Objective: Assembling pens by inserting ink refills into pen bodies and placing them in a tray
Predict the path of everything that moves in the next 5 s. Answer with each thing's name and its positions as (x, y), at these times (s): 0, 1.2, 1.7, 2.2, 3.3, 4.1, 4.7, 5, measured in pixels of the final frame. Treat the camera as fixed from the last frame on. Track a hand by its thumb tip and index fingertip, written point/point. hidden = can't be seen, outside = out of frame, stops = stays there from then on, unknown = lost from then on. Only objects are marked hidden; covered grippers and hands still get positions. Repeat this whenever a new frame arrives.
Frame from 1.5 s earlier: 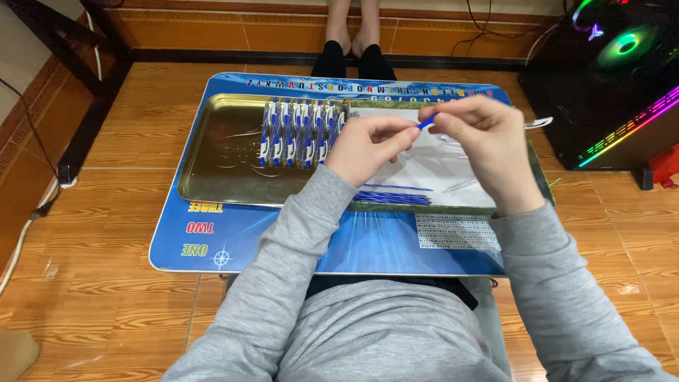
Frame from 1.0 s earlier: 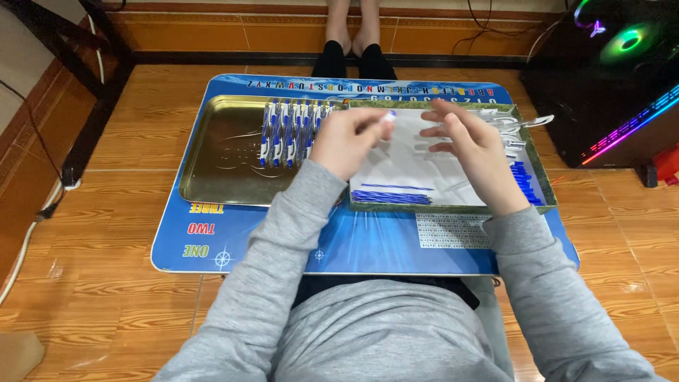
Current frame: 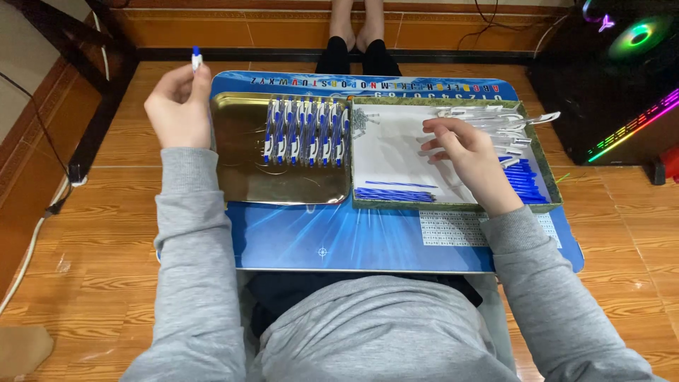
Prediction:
clear pen with white clip and blue button: (197, 72) (251, 113) (258, 115) (259, 111) (255, 128) stops
clear pen barrel with white clip: hidden hidden hidden (483, 147) (335, 91) (343, 105) (346, 119) (347, 113)
left hand: (206, 74)/(203, 70) (247, 120)/(247, 113) (257, 122)/(258, 118) (259, 111)/(261, 105) (335, 97)/(336, 86) (351, 115)/(353, 79) (367, 113)/(369, 105) (368, 112)/(372, 105)
right hand: (437, 130)/(426, 126) (450, 129)/(433, 125) (482, 156)/(482, 135) (483, 152)/(482, 146) (372, 129)/(371, 123) (386, 110)/(382, 105) (374, 104)/(372, 101) (375, 98)/(366, 89)

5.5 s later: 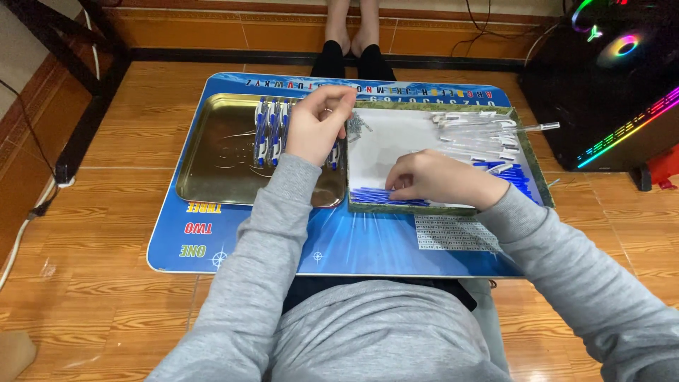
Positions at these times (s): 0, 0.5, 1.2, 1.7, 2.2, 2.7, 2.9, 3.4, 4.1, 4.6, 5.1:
clear pen barrel with white clip: (330, 110) (331, 112) (357, 140) (359, 135) (361, 132) (347, 115) (340, 114) (339, 117) (388, 143) (390, 141) (383, 133)
thin blue ink refill: (390, 190) (390, 185) (416, 132) (438, 101) (437, 98) (401, 86) (383, 76) hidden hidden hidden hidden
blue plastic pen plunger: hidden hidden hidden hidden hidden hidden hidden (509, 191) (435, 120) (427, 125) (406, 126)
left hand: (352, 97)/(354, 89) (355, 101)/(359, 92) (379, 136)/(384, 130) (382, 131)/(384, 125) (386, 129)/(385, 127) (373, 114)/(375, 103) (362, 108)/(364, 91) (363, 107)/(365, 93) (410, 142)/(416, 135) (410, 136)/(415, 127) (403, 133)/(405, 125)
right hand: (396, 199)/(396, 190) (393, 198)/(398, 195) (433, 136)/(427, 131) (433, 117)/(429, 108) (437, 105)/(436, 96) (441, 162)/(441, 152) (495, 191)/(501, 180) (514, 202)/(511, 196) (445, 119)/(448, 105) (435, 123)/(438, 109) (417, 146)/(408, 127)

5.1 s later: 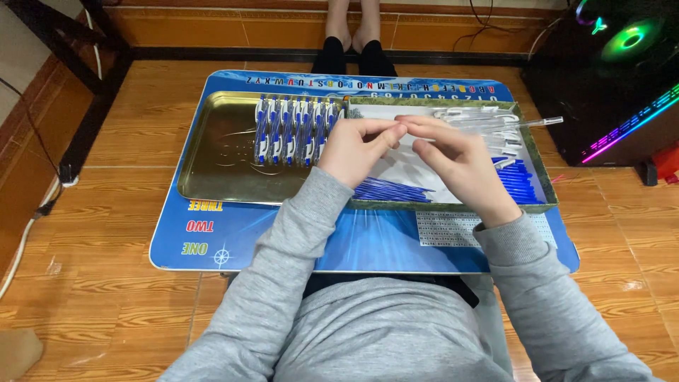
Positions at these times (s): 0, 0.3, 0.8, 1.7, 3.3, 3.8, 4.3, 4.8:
clear pen barrel with white clip: (380, 132) (379, 121) (348, 106) (191, 97) (250, 126) (245, 132) stops
blue plastic pen plunger: (403, 123) (396, 107) (358, 86) (179, 67) hidden hidden hidden hidden
left hand: (401, 130)/(403, 122) (392, 122)/(392, 111) (358, 107)/(353, 77) (194, 92)/(192, 86) (273, 126)/(269, 118) (354, 121)/(359, 110) (347, 130)/(355, 119) (347, 125)/(359, 117)
right hand: (415, 144)/(405, 124) (436, 135)/(433, 103) (435, 140)/(429, 113) (428, 142)/(421, 119) unknown

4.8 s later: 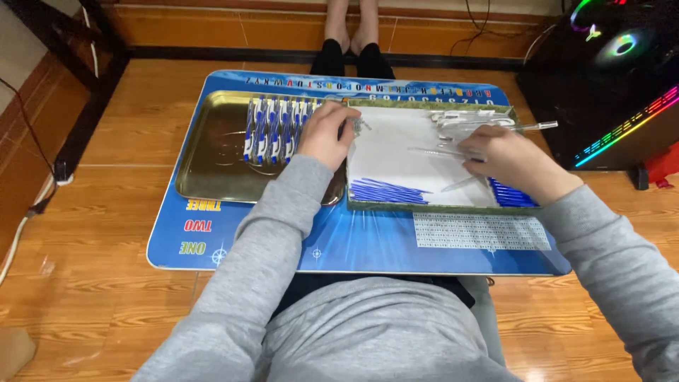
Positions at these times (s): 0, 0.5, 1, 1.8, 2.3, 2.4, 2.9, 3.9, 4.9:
clear pen barrel with white clip: (448, 152) (442, 139) (315, 94) (307, 81) (321, 87) (324, 86) (360, 122) (353, 112) (368, 140)
left hand: (347, 126)/(359, 118) (347, 125)/(360, 117) (315, 83)/(335, 88) (312, 86)/(306, 76) (332, 94)/(326, 74) (335, 95)/(329, 79) (379, 124)/(379, 113) (379, 103)/(383, 97) (387, 139)/(392, 133)
right hand: (464, 169)/(463, 150) (459, 146)/(466, 135) (370, 126)/(367, 122) (374, 130)/(372, 130) (384, 133)/(381, 129) (387, 134)/(380, 129) (394, 109)/(393, 102) (398, 171)/(395, 162) (427, 143)/(417, 142)

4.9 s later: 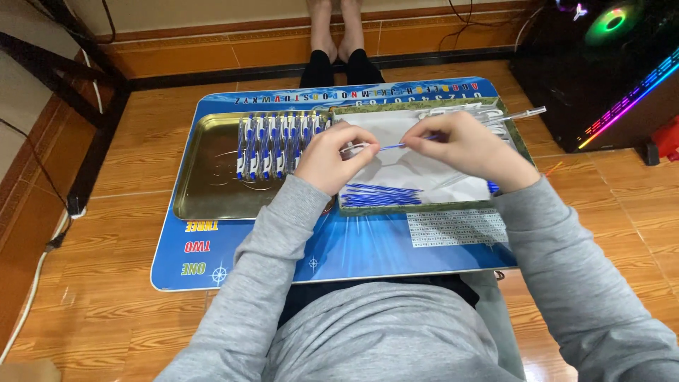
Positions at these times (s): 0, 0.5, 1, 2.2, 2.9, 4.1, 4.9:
clear pen barrel with white clip: (353, 150) (345, 145) (357, 149) (340, 136) (344, 140) (369, 155) (367, 159)
thin blue ink refill: (408, 143) (408, 130) (391, 139) hidden hidden hidden hidden
blue plastic pen plunger: hidden hidden hidden hidden (485, 178) (410, 135) (403, 138)
left hand: (372, 147)/(377, 141) (364, 144)/(368, 139) (374, 147)/(378, 138) (360, 134)/(358, 130) (365, 137)/(361, 133) (390, 151)/(392, 139) (385, 155)/(389, 147)
right hand: (412, 148)/(403, 148) (420, 125)/(411, 130) (402, 154)/(382, 116) (474, 195)/(479, 185) (487, 191)/(490, 186) (430, 120)/(429, 117) (415, 129)/(415, 113)

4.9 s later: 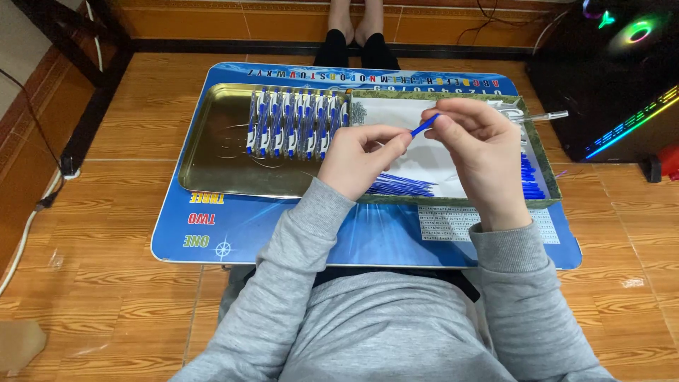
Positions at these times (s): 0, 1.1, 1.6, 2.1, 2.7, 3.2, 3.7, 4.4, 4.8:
clear pen barrel with white clip: (384, 145) (330, 106) (346, 117) (320, 106) (216, 109) (248, 108) (250, 110) (246, 121) (246, 121)
blue plastic pen plunger: (425, 125) (339, 88) (352, 95) (325, 87) (221, 92) hidden hidden hidden hidden
clear pen barrel with white clip: hidden hidden hidden hidden hidden hidden (462, 126) (374, 140) (353, 115)
left hand: (404, 142)/(408, 135) (338, 113)/(332, 96) (350, 126)/(348, 86) (323, 107)/(320, 83) (213, 105)/(204, 99) (247, 112)/(251, 109) (253, 109)/(255, 102) (372, 100)/(383, 123) (362, 115)/(370, 118)

